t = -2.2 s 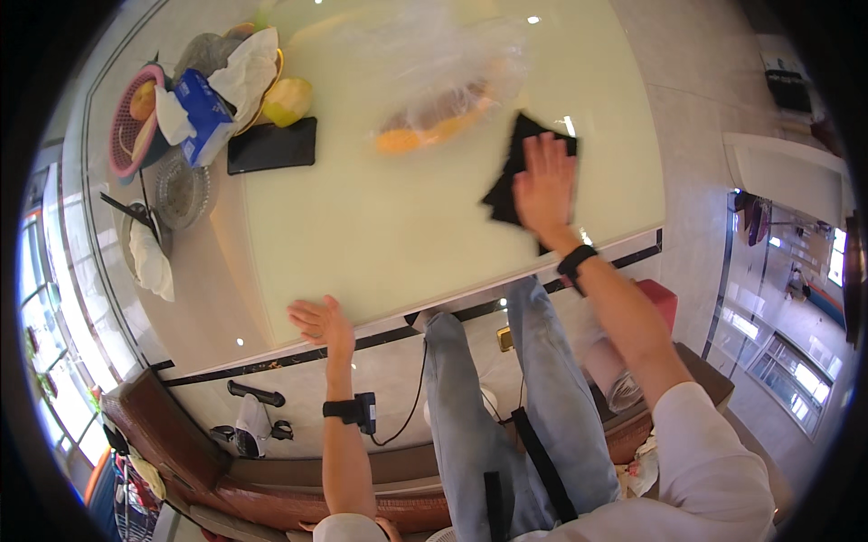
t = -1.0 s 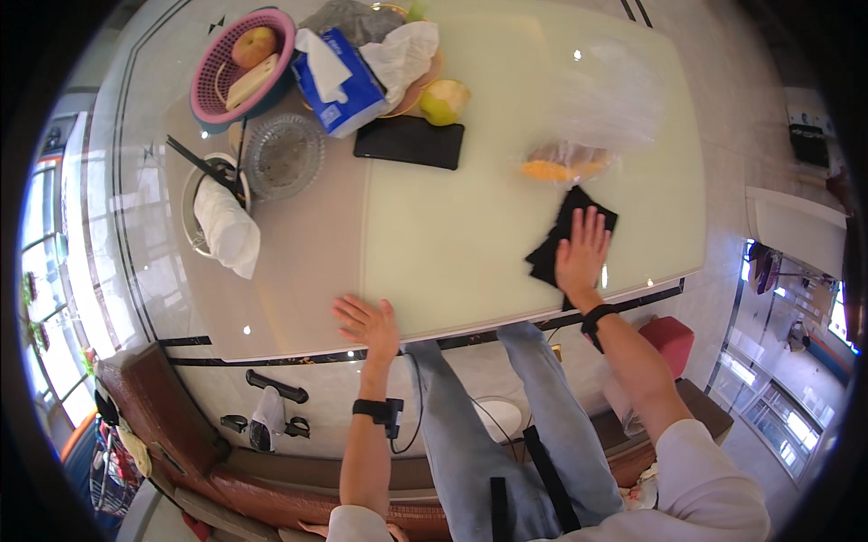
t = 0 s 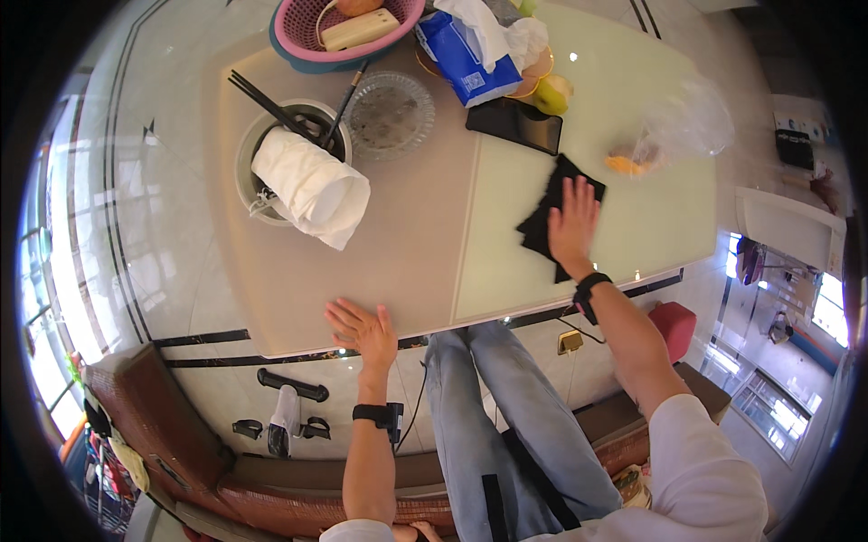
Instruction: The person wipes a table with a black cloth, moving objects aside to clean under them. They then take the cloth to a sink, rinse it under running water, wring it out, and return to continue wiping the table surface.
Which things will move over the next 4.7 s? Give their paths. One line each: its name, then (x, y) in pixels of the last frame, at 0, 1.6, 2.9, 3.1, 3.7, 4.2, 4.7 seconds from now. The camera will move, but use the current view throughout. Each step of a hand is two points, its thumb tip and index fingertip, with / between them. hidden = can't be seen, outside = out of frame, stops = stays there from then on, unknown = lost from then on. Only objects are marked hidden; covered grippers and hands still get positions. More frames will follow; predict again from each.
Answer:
black cloth: (560, 214) (526, 246) (392, 289) (274, 276) (247, 243) (233, 115) (233, 68)
left hand: (382, 306)/(337, 302) (244, 329)/(252, 320) (237, 295)/(270, 291) (228, 292)/(265, 293) (173, 161)/(198, 161) (211, 37)/(232, 47) (231, 21)/(246, 61)
right hand: (555, 208)/(570, 178) (514, 236)/(534, 208) (380, 282)/(406, 257) (266, 272)/(280, 243) (234, 245)/(250, 216) (217, 121)/(239, 93) (223, 68)/(249, 47)

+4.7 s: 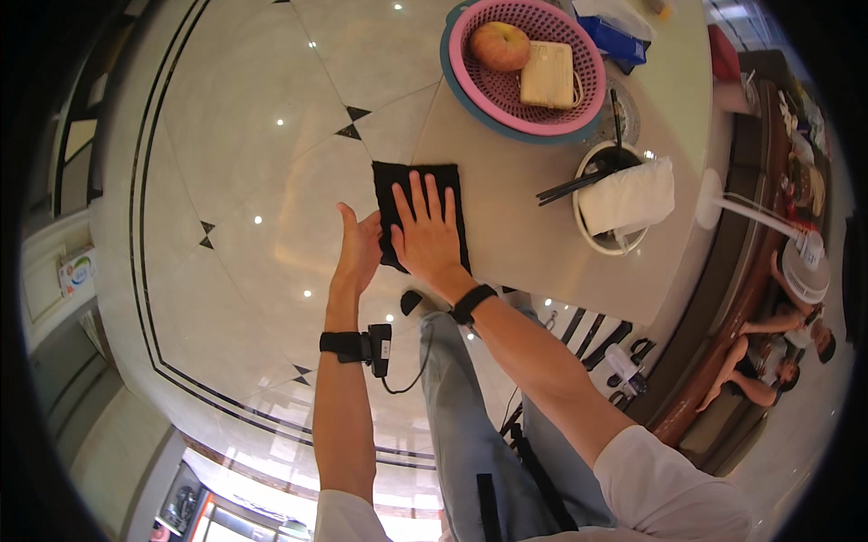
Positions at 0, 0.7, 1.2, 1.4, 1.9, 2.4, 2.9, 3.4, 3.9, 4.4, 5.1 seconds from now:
black cloth: (419, 217) (502, 199) (434, 144) (435, 183) (510, 182) (510, 184) (456, 249) (654, 249) (645, 252) (677, 149) (637, 252)
left hand: (341, 199)/(393, 207) (348, 194)/(399, 210) (356, 195)/(405, 212) (355, 198)/(401, 212) (384, 242)/(393, 244) (399, 278)/(404, 280) (399, 283)/(416, 279) (566, 285)/(571, 271) (565, 286)/(567, 275) (555, 303)/(549, 293) (586, 327)/(575, 319)
right hand: (403, 230)/(406, 187) (491, 189)/(512, 158) (416, 141)/(437, 105) (420, 181)/(439, 143) (496, 172)/(510, 137) (501, 172)/(520, 135) (433, 266)/(431, 227) (638, 249)/(649, 223) (634, 259)/(637, 232) (669, 146)/(675, 122) (630, 266)/(619, 245)

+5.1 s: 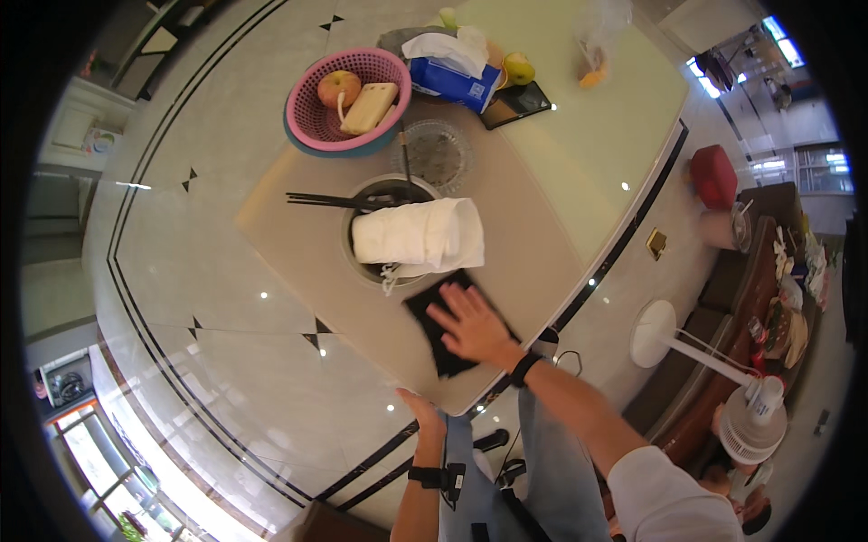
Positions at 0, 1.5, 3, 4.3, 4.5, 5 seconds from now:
black cloth: (457, 322) (633, 131) (664, 98) (588, 9) (607, 37) (614, 36)
left hand: (392, 387)/(400, 382) (580, 232)/(545, 235) (632, 140)/(627, 134) (666, 127)/(653, 122) (668, 134)/(657, 122) (685, 132)/(672, 135)
right hand: (446, 336)/(432, 304) (630, 136)/(624, 111) (672, 111)/(656, 100) (588, 17)/(575, 6) (612, 45)/(596, 36) (620, 43)/(612, 44)

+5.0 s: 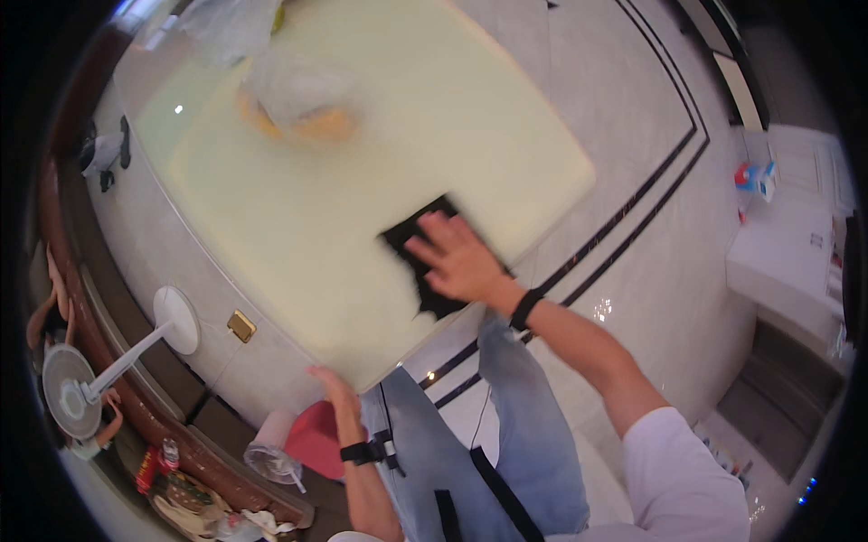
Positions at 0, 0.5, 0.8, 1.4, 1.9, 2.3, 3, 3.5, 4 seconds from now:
black cloth: (437, 256) (515, 178) (399, 317) (476, 139) (385, 36) (336, 19) (378, 20) (464, 97) (454, 92)
left hand: (298, 371)/(317, 358) (299, 371)/(314, 353) (345, 369)/(351, 374) (443, 275)/(449, 248) (458, 280)/(484, 281) (470, 295)/(487, 293) (550, 250)/(531, 230) (556, 246)/(535, 215) (589, 254)/(567, 224)
right hand: (426, 270)/(403, 236) (488, 196)/(486, 157) (402, 340)/(368, 321) (480, 154)/(450, 129) (383, 51)/(348, 39) (328, 39)/(295, 31) (383, 27)/(349, 25) (468, 111)/(431, 105) (463, 99)/(426, 104)

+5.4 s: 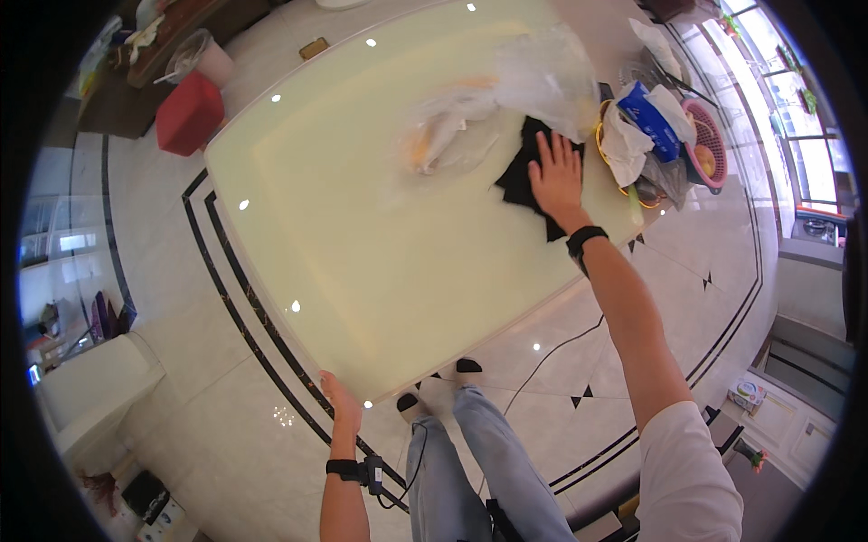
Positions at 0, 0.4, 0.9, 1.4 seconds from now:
black cloth: (540, 173) (401, 284) (429, 320) (605, 230)
left hand: (318, 367)/(327, 366) (310, 375)/(326, 365) (306, 389)/(335, 370) (371, 395)/(375, 397)
right hand: (533, 163)/(542, 132) (387, 296)/(378, 260) (416, 333)/(407, 299) (603, 222)/(615, 198)

